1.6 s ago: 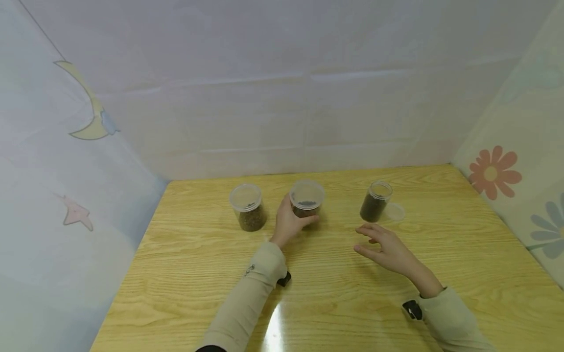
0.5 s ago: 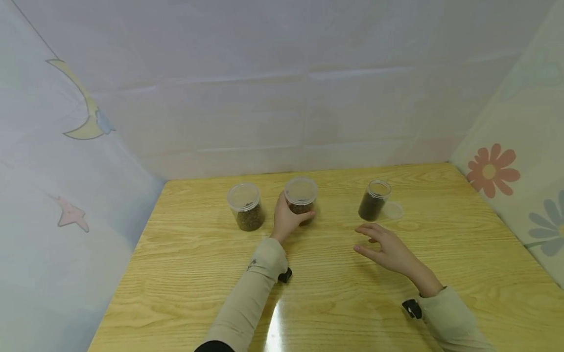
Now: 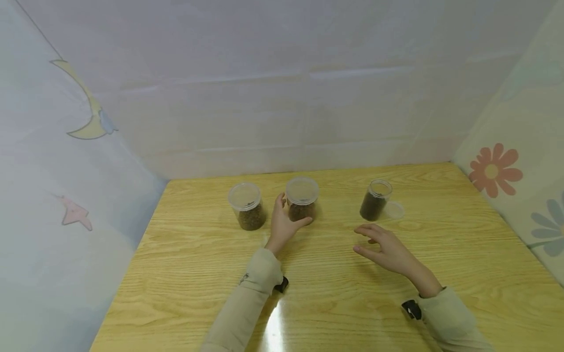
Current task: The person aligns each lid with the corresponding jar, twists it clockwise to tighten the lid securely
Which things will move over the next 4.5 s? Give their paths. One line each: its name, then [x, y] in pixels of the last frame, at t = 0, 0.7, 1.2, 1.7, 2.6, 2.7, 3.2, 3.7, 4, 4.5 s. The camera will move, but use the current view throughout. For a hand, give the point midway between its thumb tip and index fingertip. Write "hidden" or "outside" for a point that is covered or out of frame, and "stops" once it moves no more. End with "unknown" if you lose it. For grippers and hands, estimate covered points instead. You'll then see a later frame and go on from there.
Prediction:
left hand: [303, 205] [296, 217] [302, 234] [316, 237] [352, 245] [355, 246] [362, 240] [370, 223] [375, 213] [379, 206]
right hand: [361, 241] [354, 245] [356, 255] [370, 255] [404, 262] [405, 262] [407, 264] [408, 264] [410, 262] [413, 261]

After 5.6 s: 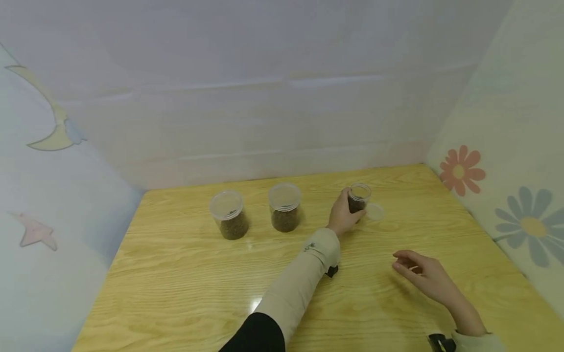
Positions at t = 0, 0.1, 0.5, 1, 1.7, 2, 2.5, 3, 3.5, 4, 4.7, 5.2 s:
narrow clear jar with dark contents: [357, 200] [357, 200] [357, 201] [357, 201] [358, 200] [358, 200] [358, 201] [359, 202] [357, 205] [354, 211] [353, 217] [350, 221]
small clear plastic lid: [375, 211] [375, 211] [375, 211] [375, 211] [372, 210] [371, 210] [372, 211] [375, 215] [377, 219] [377, 223] stops
left hand: [366, 199] [366, 199] [365, 200] [364, 200] [364, 199] [364, 200] [365, 200] [366, 199] [365, 204] [363, 209] [361, 214] [359, 218]
right hand: [401, 262] [401, 259] [398, 233] [389, 215] [377, 211] [376, 211] [377, 212] [380, 215] [382, 218] [383, 222] [382, 224] [381, 226]

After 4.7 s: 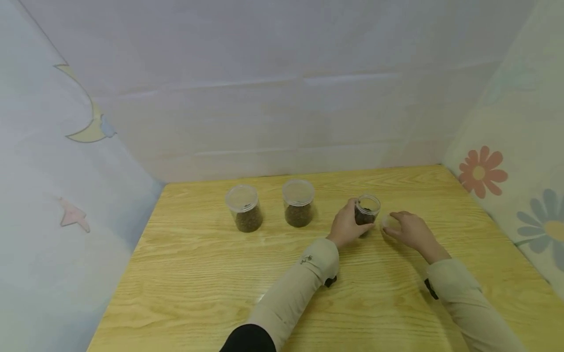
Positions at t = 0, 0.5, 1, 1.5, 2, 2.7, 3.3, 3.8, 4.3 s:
narrow clear jar with dark contents: [365, 213] [362, 217] [360, 220] [357, 222] [354, 224] [351, 227] [349, 229] [346, 230] [342, 232]
small clear plastic lid: [389, 223] [389, 225] [389, 228] [389, 228] [388, 230] [383, 231] [381, 234] stops
right hand: [395, 223] [394, 225] [395, 226] [394, 228] [393, 229] [389, 231] [387, 235] stops

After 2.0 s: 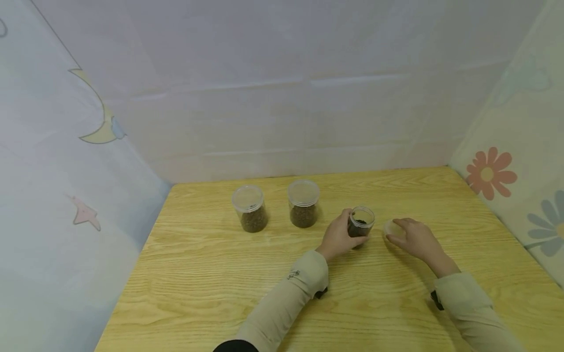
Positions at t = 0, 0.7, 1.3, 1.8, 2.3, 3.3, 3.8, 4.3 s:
narrow clear jar with dark contents: [359, 225] [356, 228] [354, 230] [351, 231] [347, 233] [342, 235] [336, 236] [328, 237]
small clear plastic lid: [393, 231] [389, 232] [387, 235] [385, 236] [383, 238] [376, 239] [370, 239] [363, 238]
left hand: [369, 225] [366, 228] [364, 229] [361, 231] [358, 233] [352, 236] [348, 236] [338, 236]
right hand: [399, 230] [395, 233] [392, 236] [391, 237] [388, 237] [380, 240] [375, 240] [367, 238]

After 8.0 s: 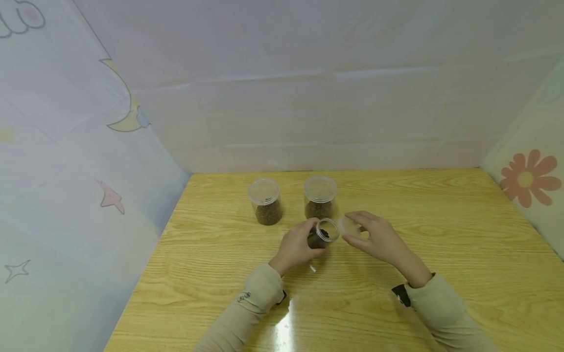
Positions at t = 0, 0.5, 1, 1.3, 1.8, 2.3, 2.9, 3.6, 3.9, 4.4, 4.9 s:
small clear plastic lid: [348, 228] [338, 228] [336, 229] [336, 231] stops
right hand: [350, 226] [342, 228] [339, 230] [339, 231] [337, 232] [338, 232] [343, 231] [344, 233] stops

